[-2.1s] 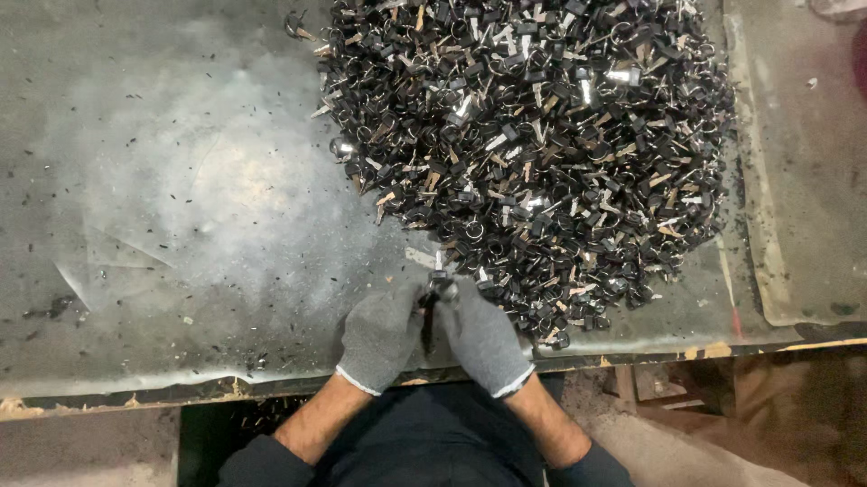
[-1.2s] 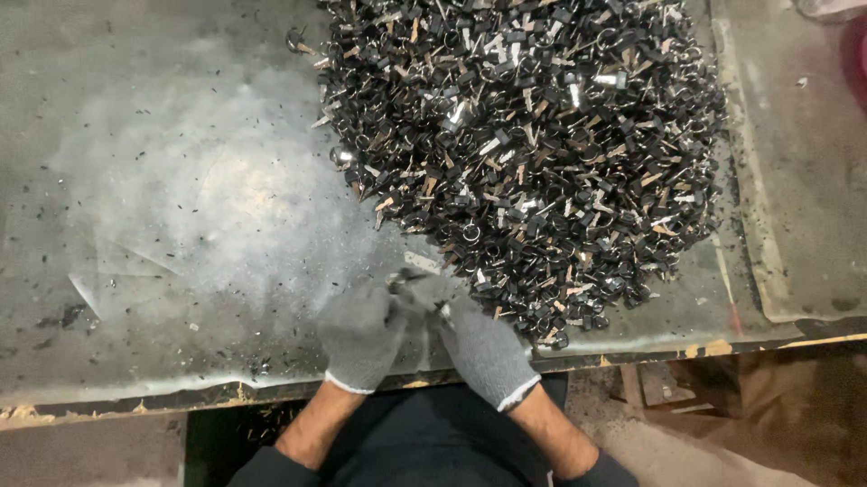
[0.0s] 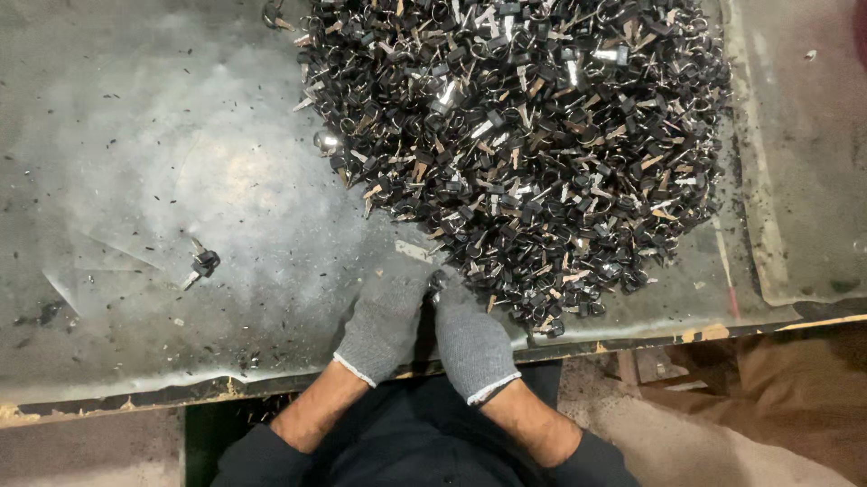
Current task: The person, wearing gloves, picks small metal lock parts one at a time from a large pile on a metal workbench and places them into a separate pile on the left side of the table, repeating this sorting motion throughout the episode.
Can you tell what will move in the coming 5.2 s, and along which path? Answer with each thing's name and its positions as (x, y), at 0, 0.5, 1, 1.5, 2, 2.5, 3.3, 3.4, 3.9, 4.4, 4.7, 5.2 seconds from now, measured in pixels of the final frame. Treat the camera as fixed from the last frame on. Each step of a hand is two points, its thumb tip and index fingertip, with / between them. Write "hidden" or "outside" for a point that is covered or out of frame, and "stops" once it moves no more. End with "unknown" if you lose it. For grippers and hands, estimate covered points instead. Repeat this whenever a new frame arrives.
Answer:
small shiny metal tool: hidden (437, 291) (445, 283) (431, 309) (443, 315) (442, 307) (437, 303) (436, 302) (433, 290) (431, 296) (429, 300) (438, 312)
left hand: (415, 304)/(429, 273) (416, 304)/(425, 280) (415, 306)/(419, 283) (416, 317)/(415, 303) (413, 308)/(402, 302) (421, 303)/(420, 282) (417, 300)/(423, 278) (416, 295)/(420, 273) (415, 300)/(429, 268) (409, 303)/(429, 267) (408, 298)/(431, 271) (415, 303)/(417, 278)
right hand: (451, 309)/(457, 282) (439, 310)/(449, 290) (440, 302)/(454, 284) (452, 316)/(454, 313) (443, 330)/(446, 301) (440, 325)/(446, 295) (448, 314)/(449, 291) (447, 319)/(449, 308) (449, 303)/(456, 293) (446, 313)/(451, 302) (425, 316)/(435, 305) (455, 319)/(457, 293)

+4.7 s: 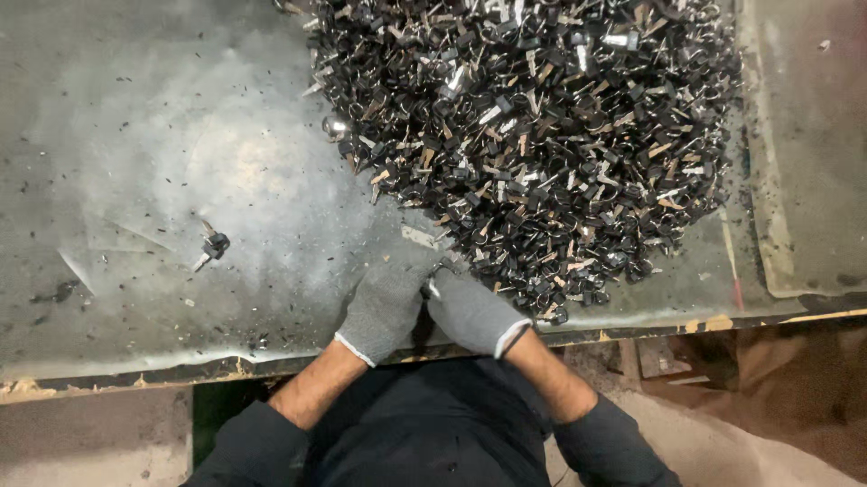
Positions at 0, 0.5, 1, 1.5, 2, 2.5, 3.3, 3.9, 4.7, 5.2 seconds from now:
black-headed keys on a ring: (429, 281) (425, 267) (423, 264) (228, 198) stops
black-headed keys on a ring: hidden hidden hidden (452, 219) (418, 263) (431, 272) (439, 288) (426, 270) stops
small shiny metal tool: (433, 288) (442, 300) (445, 278) (443, 284) (450, 291) (453, 285) (457, 294) (447, 297) (448, 284) (442, 281)
left hand: (413, 286)/(436, 259) (420, 290)/(422, 266) (418, 297)/(425, 273) (446, 224)/(451, 201) (422, 288)/(413, 255) (423, 295)/(424, 282) (430, 325)/(439, 261) (427, 288)/(423, 257) (426, 288)/(426, 268) (423, 288)/(422, 269)
right hand: (429, 304)/(439, 294) (459, 308)/(461, 282) (444, 295)/(459, 281) (445, 300)/(456, 264) (451, 304)/(460, 285) (445, 307)/(457, 287) (459, 313)/(466, 287) (447, 310)/(452, 296) (461, 298)/(470, 290) (446, 301)/(458, 298)

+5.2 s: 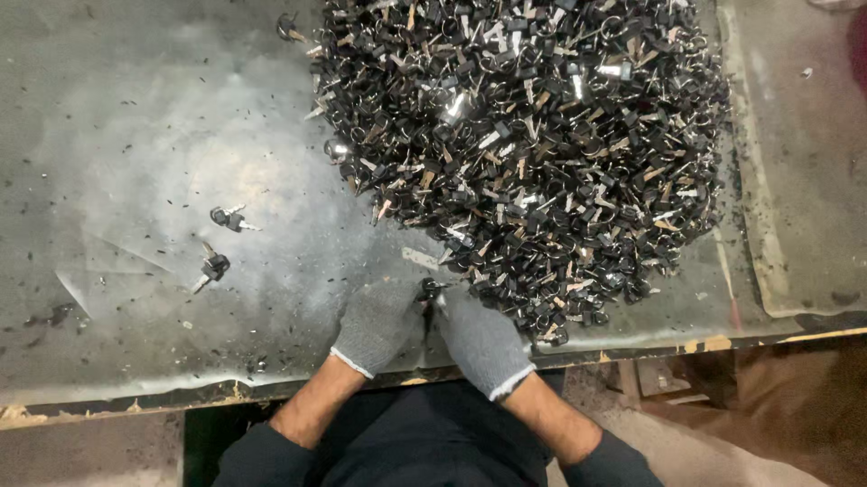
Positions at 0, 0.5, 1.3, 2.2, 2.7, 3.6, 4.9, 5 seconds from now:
black-headed keys on a ring: (431, 289) (434, 289) (435, 293) (430, 285) (434, 294) (432, 295) (357, 272) (230, 237)
small shiny metal tool: (440, 300) (439, 302) (442, 307) (437, 309) (434, 310) (446, 327) (447, 309) (443, 314)
left hand: (422, 307)/(420, 288) (424, 307)/(424, 286) (421, 315)/(426, 296) (413, 312)/(429, 287) (419, 314)/(407, 313) (416, 325)/(393, 337) (385, 298)/(386, 283) (410, 287)/(414, 278)
right hand: (445, 321)/(457, 317) (442, 317)/(448, 296) (454, 316)/(468, 307) (437, 321)/(445, 294) (451, 330)/(452, 302) (453, 342)/(458, 319) (448, 324)/(451, 285) (448, 322)/(455, 292)

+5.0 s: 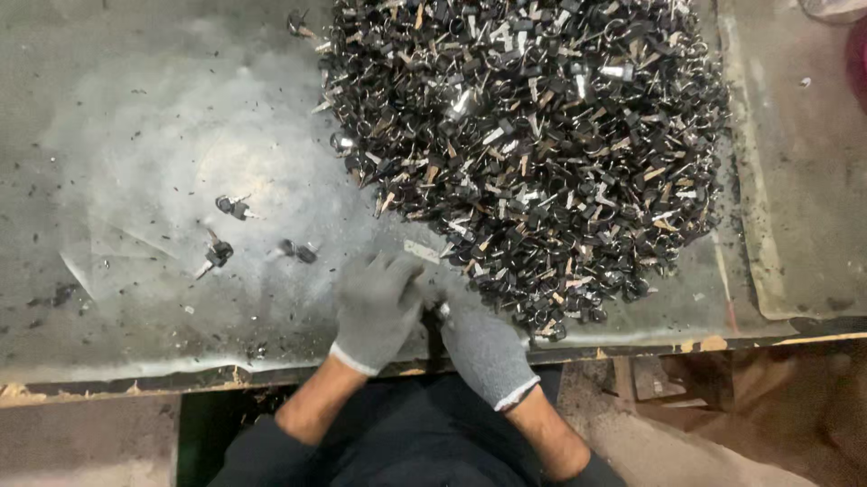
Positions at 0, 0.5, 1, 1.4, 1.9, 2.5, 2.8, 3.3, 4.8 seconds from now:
black-headed keys on a ring: hidden (445, 295) (422, 286) (432, 282) (433, 294) (432, 286) (426, 287) (428, 297) (428, 285)
small shiny metal tool: (443, 310) (445, 297) (447, 284) (436, 301) (446, 310) (431, 328) (463, 305) hidden (446, 299)
left hand: (411, 281)/(415, 272) (438, 303)/(447, 282) (414, 303)/(413, 270) (412, 309)/(422, 291) (415, 308)/(411, 297) (416, 302)/(425, 281) (423, 297)/(426, 276) (413, 304)/(430, 283) (413, 304)/(415, 287)
right hand: (447, 318)/(455, 288) (439, 353)/(445, 329) (439, 302)/(452, 295) (444, 318)/(453, 277) (449, 327)/(455, 309) (431, 344)/(443, 329) (456, 314)/(474, 317) (445, 329)/(448, 301) (443, 313)/(453, 300)

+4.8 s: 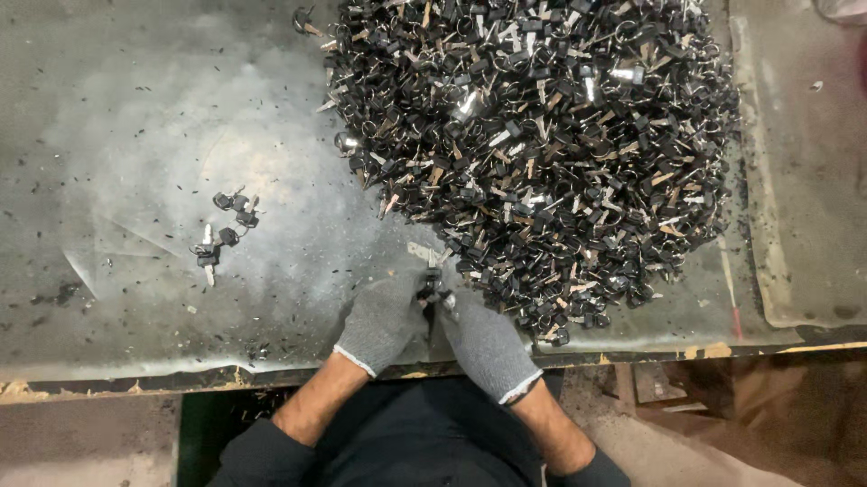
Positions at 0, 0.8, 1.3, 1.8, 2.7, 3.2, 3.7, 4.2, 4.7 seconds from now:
black-headed keys on a ring: (431, 285) (430, 282) (427, 285) (431, 296) (431, 294) (410, 289) (246, 231) stops
black-headed keys on a ring: hidden hidden hidden hidden hidden hidden (450, 284) (428, 281) (430, 280)
small shiny metal tool: (448, 300) (430, 311) (450, 291) (433, 312) (431, 313) (442, 304) (438, 298) stops
left hand: (415, 305)/(417, 287) (413, 305)/(423, 290) (413, 310)/(416, 284) (411, 309)/(426, 284) (412, 316)/(425, 300) (405, 298)/(404, 279) (450, 291)/(452, 272) (415, 303)/(424, 284) (422, 309)/(429, 289)
right hand: (445, 314)/(456, 301) (454, 317)/(454, 290) (442, 306)/(459, 290) (443, 329)/(451, 320) (430, 332)/(441, 319) (443, 319)/(456, 310) (458, 339)/(464, 303) (435, 313)/(452, 302) (452, 319)/(455, 293)

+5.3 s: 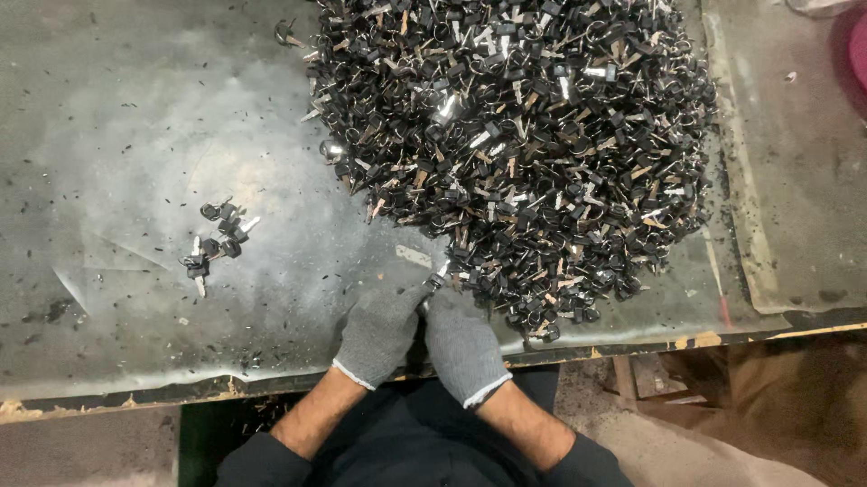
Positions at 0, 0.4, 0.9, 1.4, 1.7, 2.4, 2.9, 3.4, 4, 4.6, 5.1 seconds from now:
black-headed keys on a ring: (435, 281) (436, 296) (432, 314) (420, 290) (425, 288) (431, 287) (420, 286) (421, 279) (420, 290) (426, 285) (429, 299)
small shiny metal tool: (438, 307) (442, 312) (439, 333) (449, 317) (432, 305) (432, 305) (429, 299) (420, 304) (433, 300) (445, 296) (428, 321)
left hand: (406, 308)/(424, 279) (414, 313)/(404, 308) (415, 331)/(421, 308) (422, 311)/(415, 294) (413, 312)/(415, 291) (415, 310)/(426, 282) (402, 305)/(414, 274) (400, 311)/(418, 289) (409, 310)/(412, 283) (410, 314)/(412, 291) (415, 327)/(410, 327)
right hand: (437, 313)/(444, 303) (444, 329)/(454, 315) (441, 348)/(451, 329) (448, 329)/(462, 318) (433, 325)/(442, 286) (445, 319)/(454, 297) (432, 314)/(448, 307) (437, 318)/(442, 306) (453, 322)/(455, 299) (445, 303)/(459, 299) (444, 333)/(453, 302)

